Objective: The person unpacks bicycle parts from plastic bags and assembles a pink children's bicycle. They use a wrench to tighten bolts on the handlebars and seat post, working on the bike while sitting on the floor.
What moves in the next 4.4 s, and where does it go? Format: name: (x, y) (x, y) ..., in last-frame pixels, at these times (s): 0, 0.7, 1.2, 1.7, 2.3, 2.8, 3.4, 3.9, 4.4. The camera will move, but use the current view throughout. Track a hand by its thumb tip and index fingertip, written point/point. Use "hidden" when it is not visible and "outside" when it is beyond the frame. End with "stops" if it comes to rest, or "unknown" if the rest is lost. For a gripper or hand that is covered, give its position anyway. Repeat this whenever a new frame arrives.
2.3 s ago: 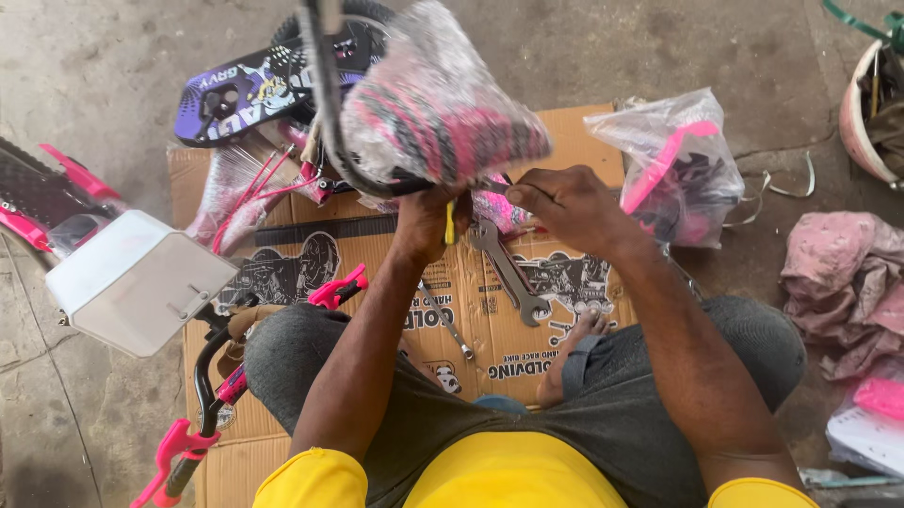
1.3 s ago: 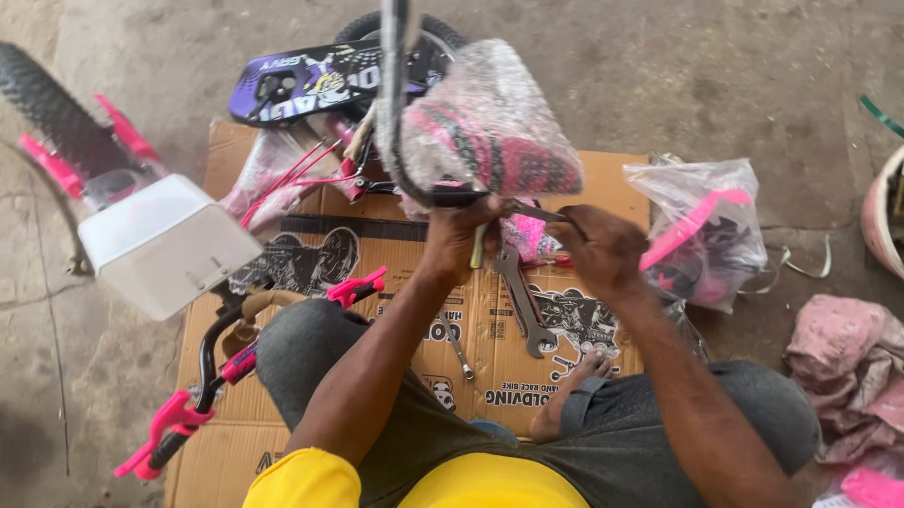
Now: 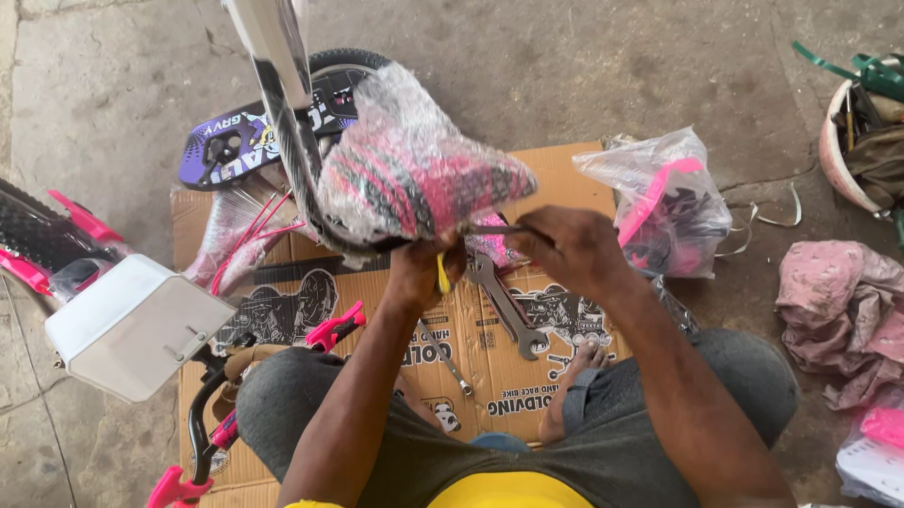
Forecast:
bubble-wrapped pink saddle with backrest and post: (410, 167) (414, 142) (405, 150) (447, 144) (432, 155) (423, 146) (439, 151) (446, 142) (489, 147)
small steel wrench: (497, 229) (488, 213) (487, 213) (499, 215) (488, 230) (498, 220) (504, 214) (499, 217) (552, 230)
yellow-handled tool: (442, 272) (443, 250) (432, 252) (454, 242) (446, 260) (447, 247) (460, 250) (465, 249) (506, 257)
left hand: (450, 226)/(455, 234) (453, 205)/(455, 216) (440, 203)/(447, 214) (470, 196)/(467, 217) (460, 213)/(463, 224) (459, 200)/(463, 209) (468, 202)/(475, 212) (475, 201)/(475, 209) (532, 213)/(528, 229)
right hand: (509, 242)/(519, 232) (491, 226)/(497, 224) (507, 217)/(510, 222) (512, 219)/(524, 240) (491, 243)/(495, 251) (517, 224)/(521, 227) (512, 221)/(524, 239) (512, 227)/(509, 245) (555, 246)/(554, 244)

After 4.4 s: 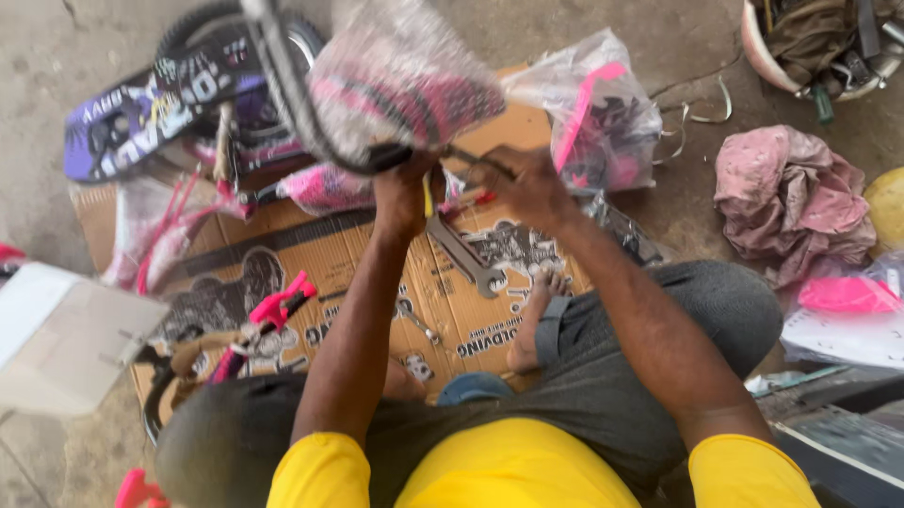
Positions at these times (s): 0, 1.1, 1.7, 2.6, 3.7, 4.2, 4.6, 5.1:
bubble-wrapped pink saddle with backrest and post: (395, 82) (477, 25) (419, 169) stops
small steel wrench: (473, 159) (500, 197) stops
large clear plastic bag: (593, 116) (591, 95) (596, 75) (470, 167) (485, 178) (514, 257) (486, 230) (492, 142)
pink plastic basket lid: (581, 110) (580, 99) (590, 98) (488, 147) (512, 173) (521, 273) (527, 268) (527, 268)
left hand: (444, 143)/(446, 162) (472, 110)/(473, 119) (500, 160)/(489, 155) (415, 171)/(423, 185) (452, 165)/(433, 173) (399, 136)/(391, 123) (489, 177)/(470, 152) (462, 244)/(455, 215)
right hand: (477, 175)/(479, 173) (553, 137)/(583, 109) (600, 102)/(601, 112) (541, 117)/(527, 122) (517, 127)/(528, 138) (590, 126)/(578, 134) (544, 103)/(554, 104) (513, 216)/(522, 195)

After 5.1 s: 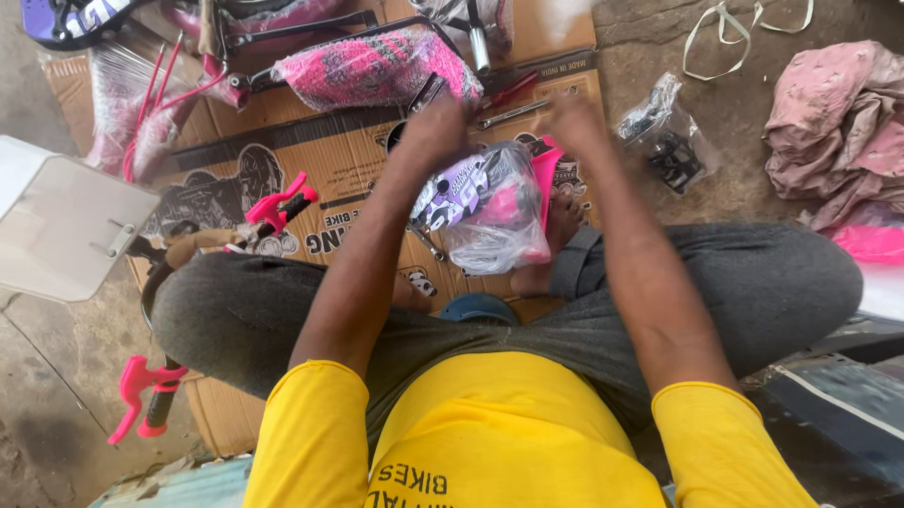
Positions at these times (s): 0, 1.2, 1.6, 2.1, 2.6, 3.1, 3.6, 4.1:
pink plastic basket lid: (544, 176) (567, 90) (584, 98) stops
purple cartoon-printed panels: (455, 195) (460, 111) (451, 105) (401, 167) stops
smaller clear plastic bag: (497, 226) (497, 226) (497, 214) (487, 86) (492, 123) (501, 85) (523, 107) (435, 63)
black training wheel with pink star hub: hidden hidden (499, 175) (497, 100) (502, 119) (511, 128) (513, 203) (513, 203)
pink water bottle in plastic wrap: (506, 205) (506, 205) (493, 218) (451, 113) (467, 131) (469, 123) (477, 179) (475, 179)
left hand: (477, 151)/(472, 116) (442, 114)/(448, 111) (478, 152)/(453, 147) (469, 61)/(458, 49) (467, 85)/(467, 91) (477, 10)/(479, 8) (534, 105)/(509, 31) outside/(339, 20)
right hand: (536, 125)/(548, 102) (494, 170)/(504, 123) (501, 184)/(512, 160) (529, 87)/(512, 74) (533, 123)/(515, 74) (515, 64)/(509, 50) (599, 2)/(590, 16) (475, 195)/(474, 137)

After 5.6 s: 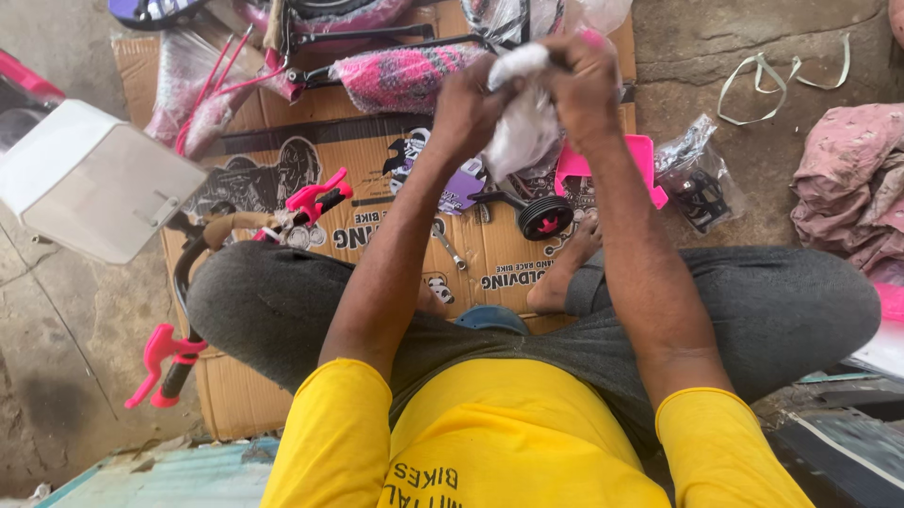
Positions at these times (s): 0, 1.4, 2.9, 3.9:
bubble-wrapped pink saddle with backrest and post: (511, 20) outside outside outside
smaller clear plastic bag: (520, 113) (770, 56) stops
left hand: (517, 85)/(513, 76) (473, 120)/(457, 112) (508, 153)/(497, 137) (254, 75)/(276, 83)
right hand: (535, 61)/(532, 48) (479, 92)/(501, 57) (492, 108)/(506, 87) (484, 108)/(508, 64)

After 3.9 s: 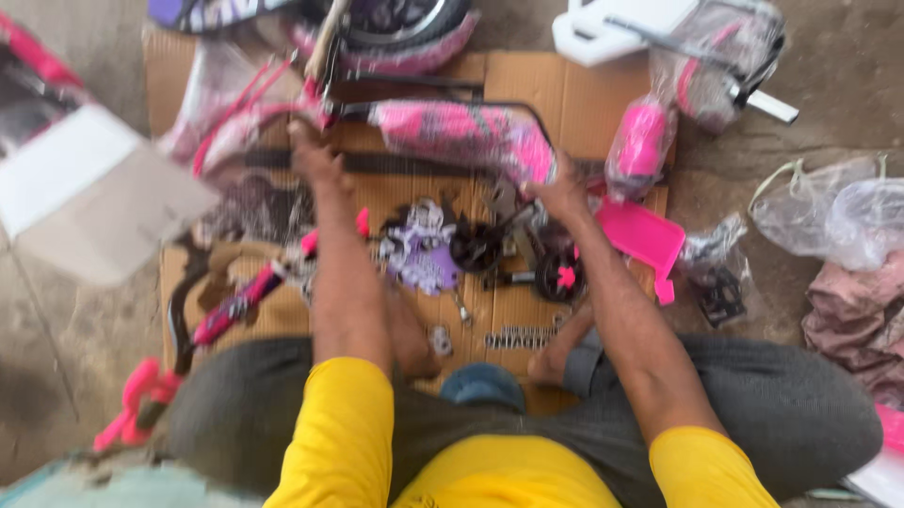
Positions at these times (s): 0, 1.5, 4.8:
pink children's bicycle with white basket: (247, 120) (251, 102) (206, 163)
left hand: (287, 111)/(308, 118) (175, 107)/(221, 104) (317, 83)/(307, 118)
right hand: (519, 182)/(550, 142) outside unknown

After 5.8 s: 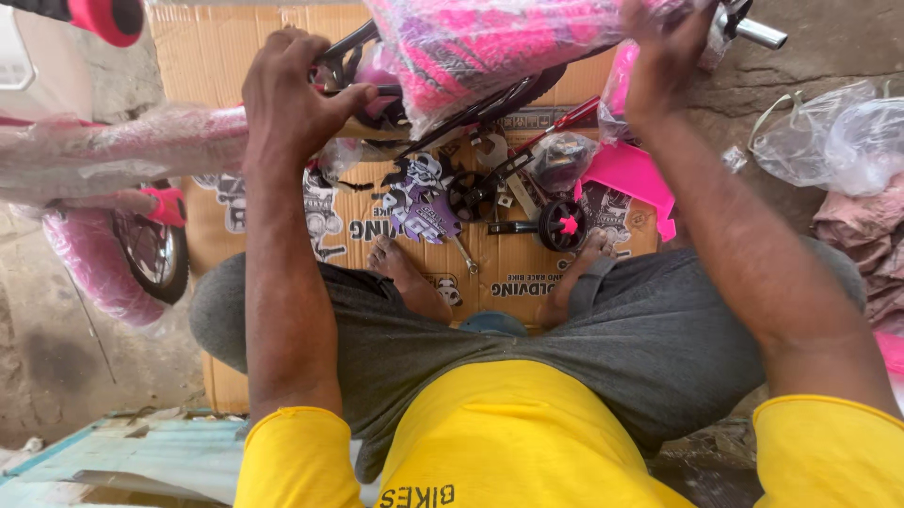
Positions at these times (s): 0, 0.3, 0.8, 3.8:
pink children's bicycle with white basket: (212, 138) (225, 156) (200, 144) (223, 103)
left hand: (374, 92)/(326, 54) (393, 129)/(332, 89) (348, 76)/(306, 68) (345, 5)/(350, 20)

